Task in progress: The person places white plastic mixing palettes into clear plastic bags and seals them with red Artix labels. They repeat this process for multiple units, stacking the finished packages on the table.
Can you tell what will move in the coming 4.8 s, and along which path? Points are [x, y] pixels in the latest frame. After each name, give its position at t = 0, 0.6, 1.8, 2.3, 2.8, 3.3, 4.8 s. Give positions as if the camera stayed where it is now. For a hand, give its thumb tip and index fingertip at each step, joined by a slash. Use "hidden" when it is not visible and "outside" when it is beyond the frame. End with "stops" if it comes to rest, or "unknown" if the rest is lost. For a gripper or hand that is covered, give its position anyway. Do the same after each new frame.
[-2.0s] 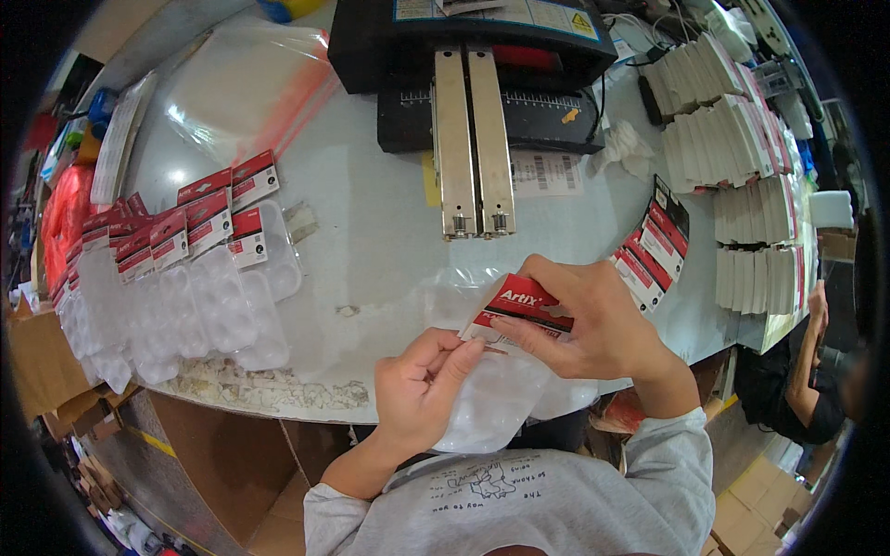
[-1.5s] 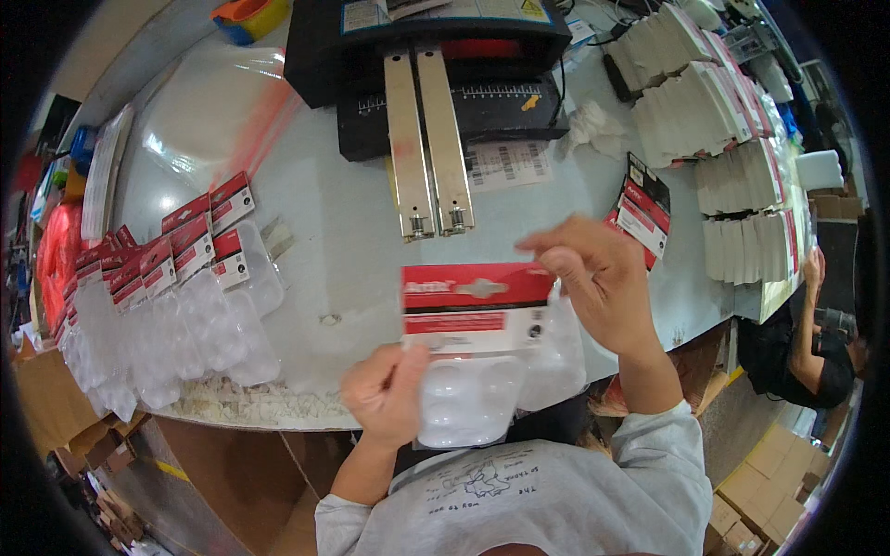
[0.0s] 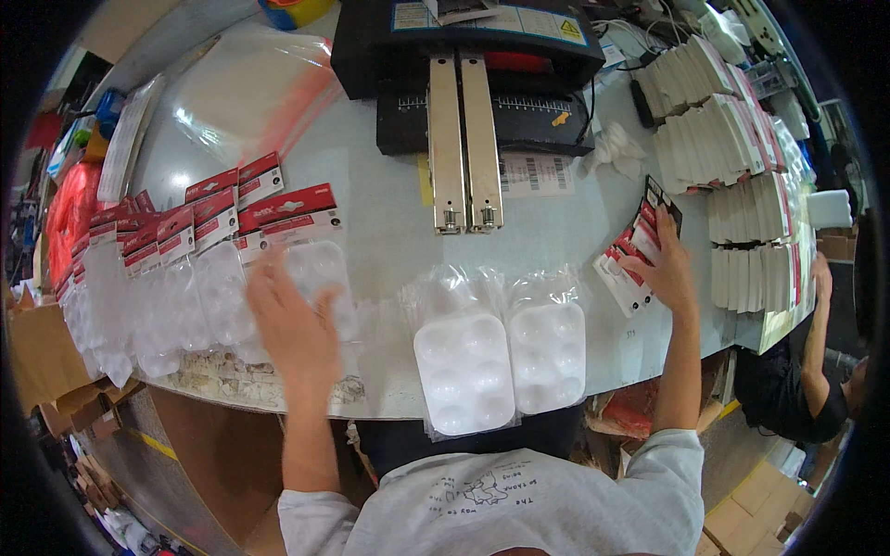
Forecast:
bagged white palette: [463, 370] [463, 370] [468, 404] [464, 411] [469, 411] stops
red Artix label: hidden hidden [630, 261] [630, 264] [632, 263] [516, 341] [501, 336]
left hand: [327, 278]/[293, 253] [404, 332]/[393, 338] [418, 340]/[439, 332] [421, 351]/[442, 335] [428, 349]/[451, 336] [457, 353]/[470, 335] [453, 362]/[452, 360]
right hand: [624, 258]/[659, 208] [658, 249]/[657, 209] [602, 290]/[666, 238] [605, 290]/[648, 246] [607, 286]/[650, 242] [548, 324]/[535, 297] [495, 300]/[508, 301]

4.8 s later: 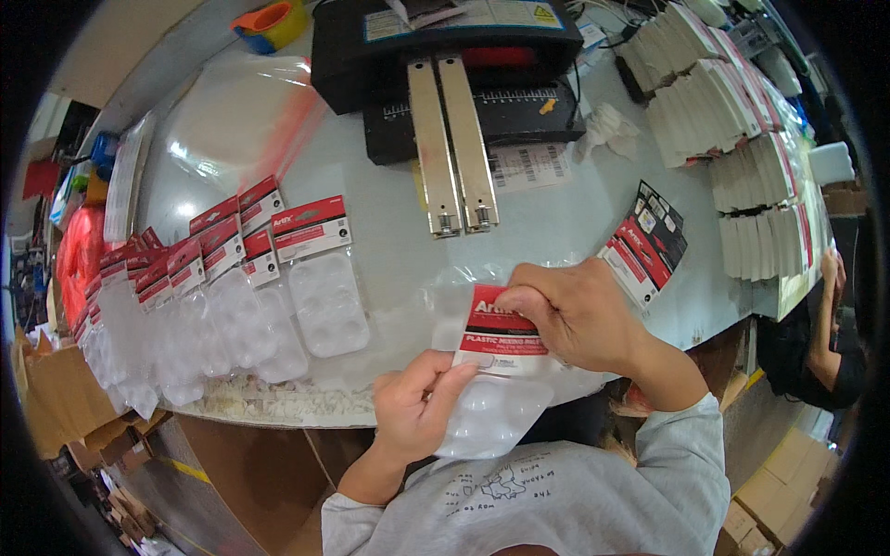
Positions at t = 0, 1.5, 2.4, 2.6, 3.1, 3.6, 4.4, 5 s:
bagged white palette: [489, 411] [465, 312] [319, 312] stops
red Artix label: [506, 334] [439, 214] [294, 234] stops
bagged white palette: [484, 337] [484, 337] [484, 337] [474, 372] [499, 400] [498, 397] [481, 403] [469, 348]
red Artix label: hidden hidden hidden [656, 246] [671, 260] [525, 319] [470, 302] [451, 252]
left hand: [464, 364]/[464, 361] [409, 249]/[419, 272] [430, 328]/[415, 334] [409, 333]/[416, 344] [470, 340]/[481, 326] [481, 354]/[485, 355] [420, 334]/[434, 339] [413, 278]/[426, 306]
right hand: [497, 299]/[511, 297] [506, 232]/[503, 247] [652, 214]/[657, 197] [647, 251]/[673, 221] [662, 267]/[678, 227] [512, 336]/[538, 312] [535, 326]/[535, 341] [511, 264]/[510, 279]

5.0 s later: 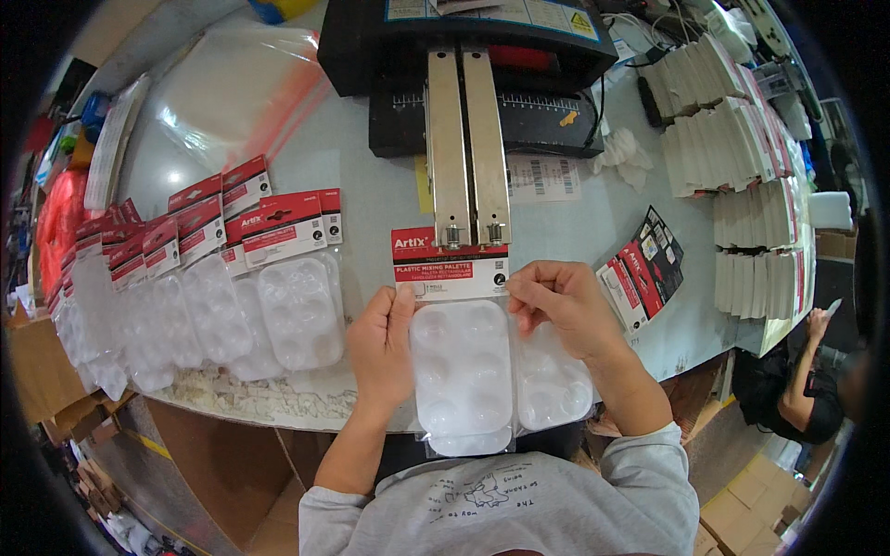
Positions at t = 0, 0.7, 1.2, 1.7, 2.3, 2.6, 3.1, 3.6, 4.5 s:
bagged white palette: [460, 367] [472, 365] [464, 331] [298, 354] stops
red Artix label: [451, 263] [457, 270] [448, 223] [275, 273] stops
bagged white palette: [469, 442] [469, 442] [469, 442] [469, 442] [481, 429] [493, 435] [503, 447] [495, 444] [465, 423]
red Artix label: hidden hidden hidden [637, 269] [539, 378] [552, 385] [559, 412] [537, 404] [468, 331]
left hand: [405, 286]/[416, 315] [407, 294]/[421, 314] [403, 248]/[408, 278] [390, 335]/[365, 325] [465, 386]/[472, 366] [484, 388]/[488, 368] [484, 389]/[486, 365] [478, 387]/[480, 378] [399, 354]/[411, 359]
right hand: [512, 282]/[508, 296] [521, 278]/[517, 295] [511, 242]/[505, 254] [613, 270]/[657, 238] [499, 351]/[526, 265] [509, 367]/[533, 280] [555, 363]/[565, 333] [553, 350]/[549, 325] [532, 358]/[525, 363]

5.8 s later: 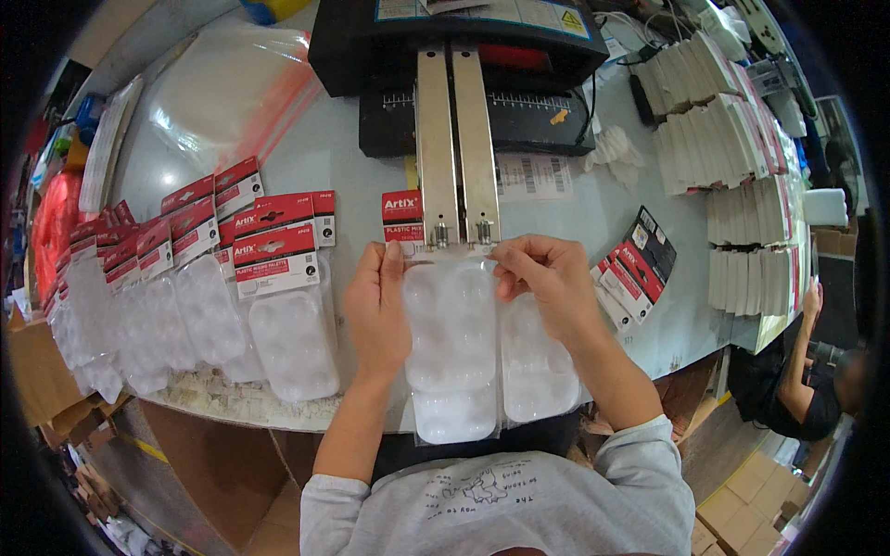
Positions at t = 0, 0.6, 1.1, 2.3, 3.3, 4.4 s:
bagged white palette: [451, 322] [324, 345] [324, 345] [324, 345] hidden hidden
red Artix label: [435, 222] [275, 264] stops
bagged white palette: [455, 416] [455, 416] [434, 414] [458, 389] [356, 335] [356, 335]
red Artix label: hidden [632, 268] [652, 275] [454, 299] [342, 249] [342, 249]
bagged white palette: hidden hidden [466, 360] [466, 360] [466, 360] [476, 415]
left hand: [391, 246]/[401, 274] [320, 315]/[294, 300] [397, 363]/[406, 362] [399, 323]/[412, 336] [511, 288]/[494, 284] [433, 346]/[454, 337]
right hand: [503, 252]/[496, 261] [611, 277]/[659, 230] [632, 266]/[661, 240] [515, 322]/[513, 333] [596, 271]/[629, 230] [592, 276]/[639, 232]

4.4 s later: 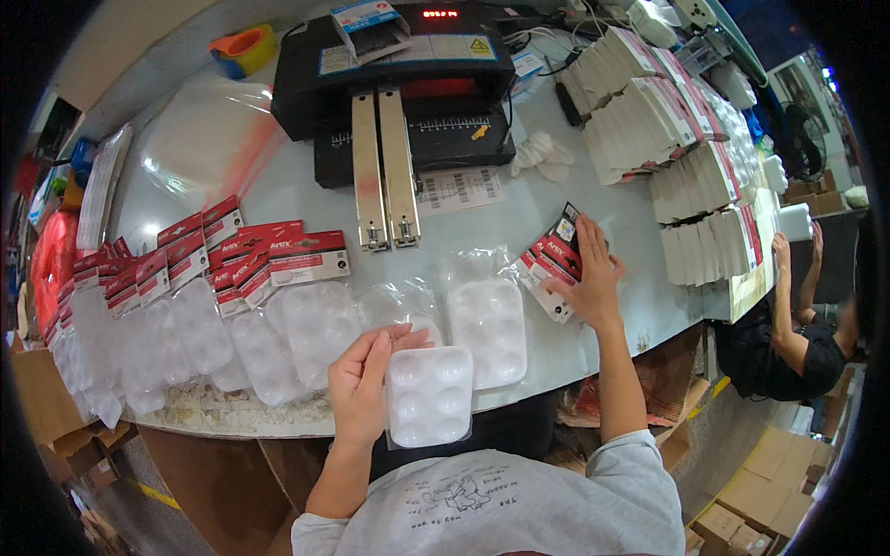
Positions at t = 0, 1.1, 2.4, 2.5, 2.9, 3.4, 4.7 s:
bagged white palette: [430, 396] [416, 396] [439, 419] [446, 421] [446, 427] [418, 409] [387, 337]
red Artix label: [559, 254] [568, 251] [471, 345] [476, 343] [460, 364] [416, 334] [358, 252]
left hand: [384, 336]/[405, 330] [366, 340]/[392, 333] [420, 378]/[428, 369] [424, 380]/[432, 373] [427, 381]/[425, 381] [369, 361]/[379, 379] [321, 275]/[331, 276]
right hand: [541, 271]/[578, 224] [545, 259]/[570, 225] [464, 337]/[472, 321] [468, 331]/[475, 314] [446, 355]/[473, 349] [478, 325]/[474, 337] [460, 255]/[458, 258]

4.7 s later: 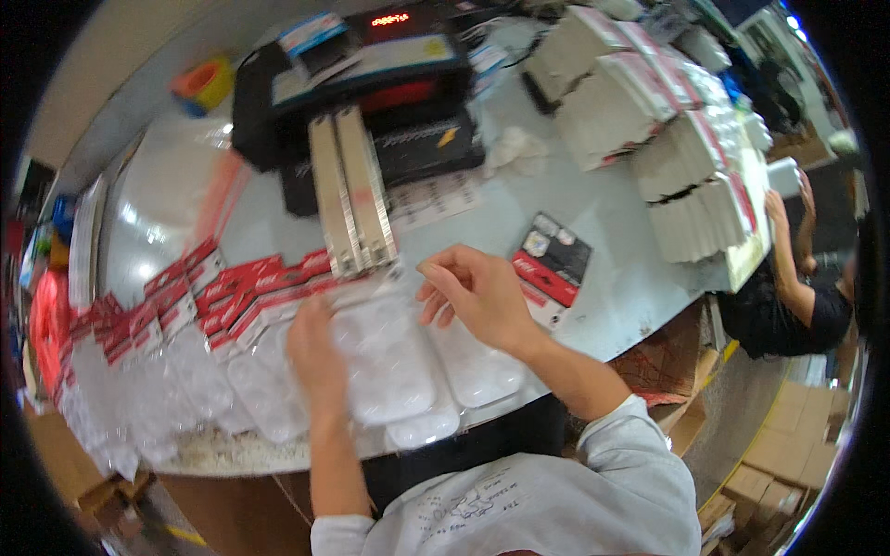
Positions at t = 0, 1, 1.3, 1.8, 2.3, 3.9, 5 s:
bagged white palette: [382, 359] [273, 380] stops
red Artix label: [341, 278] [239, 304] stops
bagged white palette: [424, 424] [424, 424] [424, 424] [412, 403] [413, 408] [392, 344] [249, 390]
red Artix label: [548, 275] [566, 244] [567, 255] [475, 312] [429, 350] [359, 258] [211, 322]
left hand: [307, 307]/[318, 305] [326, 363]/[313, 348] [370, 360]/[340, 359] [384, 388]/[375, 394] [392, 379]/[390, 383] [331, 289]/[344, 307] [428, 299]/[405, 300]
right hand: [442, 269]/[441, 272] [552, 271]/[576, 219] [559, 267]/[578, 245] [531, 301]/[515, 279] [439, 342]/[449, 317] [422, 259]/[419, 271] [543, 262]/[585, 200]

